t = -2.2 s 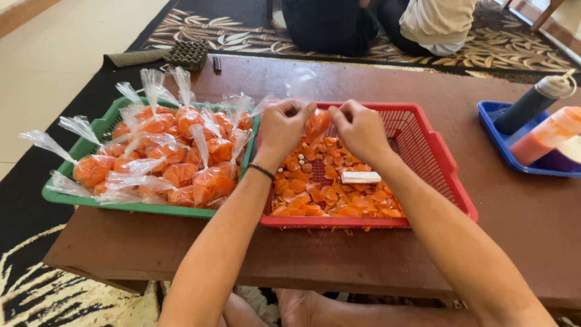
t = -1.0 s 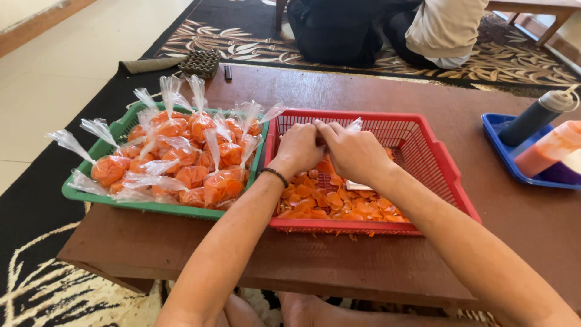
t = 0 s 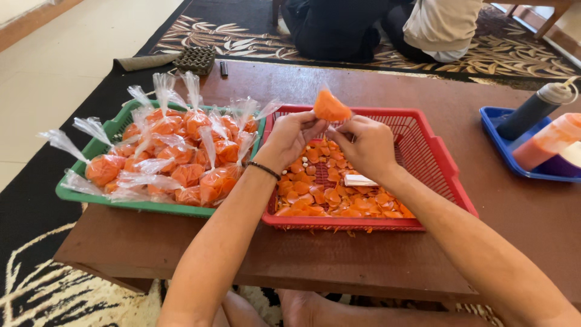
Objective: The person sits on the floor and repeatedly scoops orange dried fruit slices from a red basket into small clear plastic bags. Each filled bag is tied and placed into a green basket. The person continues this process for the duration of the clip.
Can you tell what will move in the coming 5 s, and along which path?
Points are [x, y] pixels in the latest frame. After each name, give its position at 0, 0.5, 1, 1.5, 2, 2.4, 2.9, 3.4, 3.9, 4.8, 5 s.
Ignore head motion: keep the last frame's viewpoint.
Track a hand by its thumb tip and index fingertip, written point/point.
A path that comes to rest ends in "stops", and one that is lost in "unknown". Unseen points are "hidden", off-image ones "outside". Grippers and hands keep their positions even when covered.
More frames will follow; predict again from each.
clear plastic bag of orange slices: [330, 108] [323, 143] [326, 144] [332, 145] [332, 148] [331, 152] [331, 165] [329, 166] [338, 164] [330, 170] [330, 172]
left hand: [319, 112]/[322, 113] [331, 127]/[330, 126] [333, 125]/[331, 123] [335, 126]/[334, 127] [342, 132]/[340, 126] [339, 131]/[342, 126] [333, 147]/[336, 138] [333, 149]/[338, 140] [338, 151]/[337, 144] [337, 160]/[338, 152] [337, 166]/[336, 158]
right hand: [329, 135]/[338, 134] [327, 138]/[330, 141] [337, 130]/[334, 130] [342, 129]/[344, 126] [342, 128]/[345, 126] [342, 138]/[341, 130] [336, 148]/[336, 144] [335, 147]/[332, 141] [342, 141]/[338, 141] [340, 140]/[344, 142] [344, 136]/[348, 139]

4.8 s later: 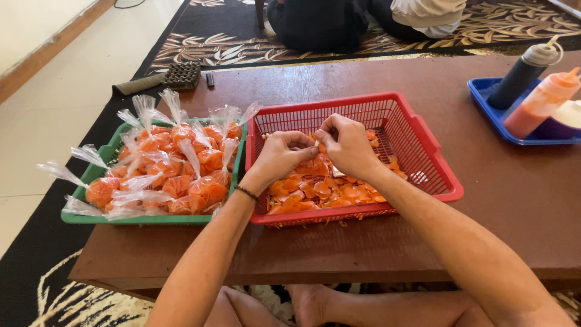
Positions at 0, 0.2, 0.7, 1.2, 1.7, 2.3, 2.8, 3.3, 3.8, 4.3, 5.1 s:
clear plastic bag of orange slices: [314, 163] [314, 165] [280, 149] [170, 152] stops
small clear plastic bag: hidden hidden hidden hidden hidden [332, 153] [321, 127] [331, 141] [329, 136] [330, 124] [330, 134]
folded white stack of plastic bags: [341, 171] [341, 171] [341, 171] [341, 171] [341, 171] [333, 167] stops
left hand: [318, 153]/[318, 145] [318, 158]/[318, 151] [289, 139]/[288, 135] [171, 142]/[162, 141] [232, 116]/[225, 102] [329, 157]/[336, 134] [304, 108]/[309, 121] [343, 145]/[340, 120] [334, 126]/[331, 117] [327, 107]/[310, 108] [326, 120]/[324, 108]
right hand: [318, 133]/[322, 134] [321, 128]/[325, 131] [320, 141]/[327, 136] [324, 169]/[333, 163] [351, 174]/[345, 165] [340, 153]/[342, 146] [328, 132]/[335, 137] [333, 133]/[334, 127] [333, 128]/[332, 124] [337, 113]/[342, 117] [340, 124]/[349, 118]

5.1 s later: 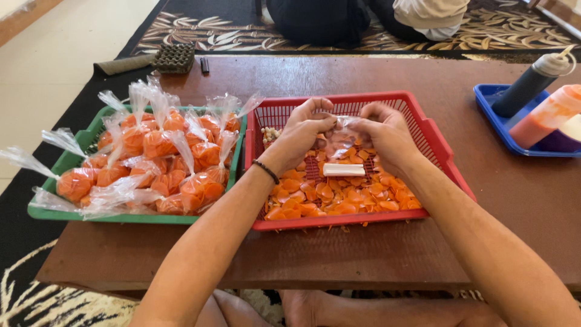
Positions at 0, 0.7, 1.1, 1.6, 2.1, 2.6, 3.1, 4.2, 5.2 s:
small clear plastic bag: [339, 136] [343, 126] [336, 124] [336, 126] [328, 126] [329, 129] [329, 147] [333, 171] [336, 161]
left hand: [335, 120]/[334, 107] [343, 128]/[340, 119] [333, 127]/[329, 125] [332, 133]/[332, 126] [323, 120]/[320, 119] [323, 124]/[322, 122] [328, 138]/[328, 134] [324, 164]/[329, 160] [329, 153]/[330, 149]
right hand: [351, 126]/[360, 120] [352, 124]/[359, 118] [348, 126]/[340, 126] [336, 141]/[334, 132] [360, 199]/[382, 184] [344, 228]/[346, 205] [340, 143]/[336, 140] [352, 206]/[346, 205] [354, 184]/[357, 186]

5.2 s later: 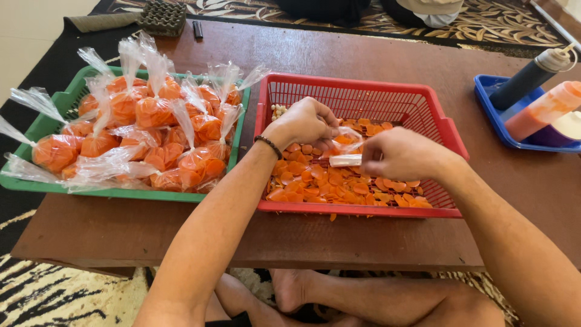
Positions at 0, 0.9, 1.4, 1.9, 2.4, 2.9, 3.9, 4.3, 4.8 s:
small clear plastic bag: [344, 142] [335, 144] [336, 143] [330, 143] [327, 143] [326, 138] [346, 113] [345, 105] [343, 120]
handful of orange slices: hidden [360, 121] [342, 137] hidden hidden hidden hidden hidden hidden
left hand: [338, 132]/[338, 129] [329, 135]/[331, 131] [328, 133]/[332, 129] [325, 141]/[327, 139] [317, 137]/[326, 136] [317, 131]/[324, 133] [352, 134]/[350, 119] [343, 118]/[342, 122] [348, 135]/[350, 129]
right hand: [364, 166]/[365, 168] [345, 141]/[340, 127] [340, 133]/[341, 120] [344, 168]/[358, 167] [357, 165]/[339, 153] [334, 124]/[332, 113] [348, 99]/[343, 83] [336, 111]/[341, 105] [340, 116]/[344, 93]

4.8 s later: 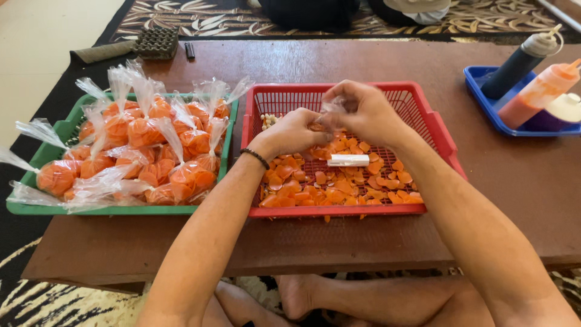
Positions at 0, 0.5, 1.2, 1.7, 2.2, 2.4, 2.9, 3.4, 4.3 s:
small clear plastic bag: [327, 125] [326, 137] [328, 127] [317, 118] [318, 101] [317, 99] [319, 102] [315, 119] [316, 133]
left hand: [333, 139]/[336, 133] [334, 149]/[339, 145] [338, 106]/[345, 124] [319, 96]/[313, 101] [308, 80]/[308, 87] [303, 78]/[302, 87] [311, 82]/[307, 90] [318, 97]/[313, 103] [312, 123]/[314, 126]
right hand: [322, 122]/[325, 99] [325, 98]/[333, 88] [342, 75]/[353, 84] [319, 126]/[320, 87] [328, 90]/[321, 90] [336, 122]/[320, 81] [340, 100]/[342, 78] [330, 105]/[332, 93] [335, 124]/[332, 118]

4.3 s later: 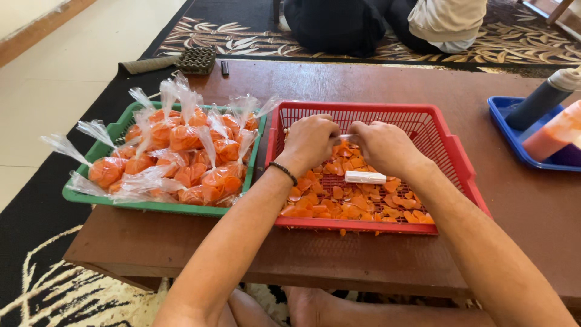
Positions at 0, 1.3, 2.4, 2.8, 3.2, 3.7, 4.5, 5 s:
small clear plastic bag: [338, 148] [350, 104] [340, 138] [342, 139] [337, 137] [338, 138] [346, 147] [346, 150]
left hand: [334, 139]/[336, 142] [335, 98]/[336, 99] [342, 116]/[341, 112] [351, 125]/[349, 117] [349, 117]/[347, 111] [346, 121]/[345, 110] [355, 129]/[354, 122] [357, 139]/[356, 135]
right hand: [356, 141]/[354, 135] [351, 125]/[350, 120] [344, 123]/[347, 122] [358, 108]/[353, 113] [345, 122]/[344, 115] [349, 118]/[347, 110] [355, 115]/[359, 107] [361, 111]/[368, 103]

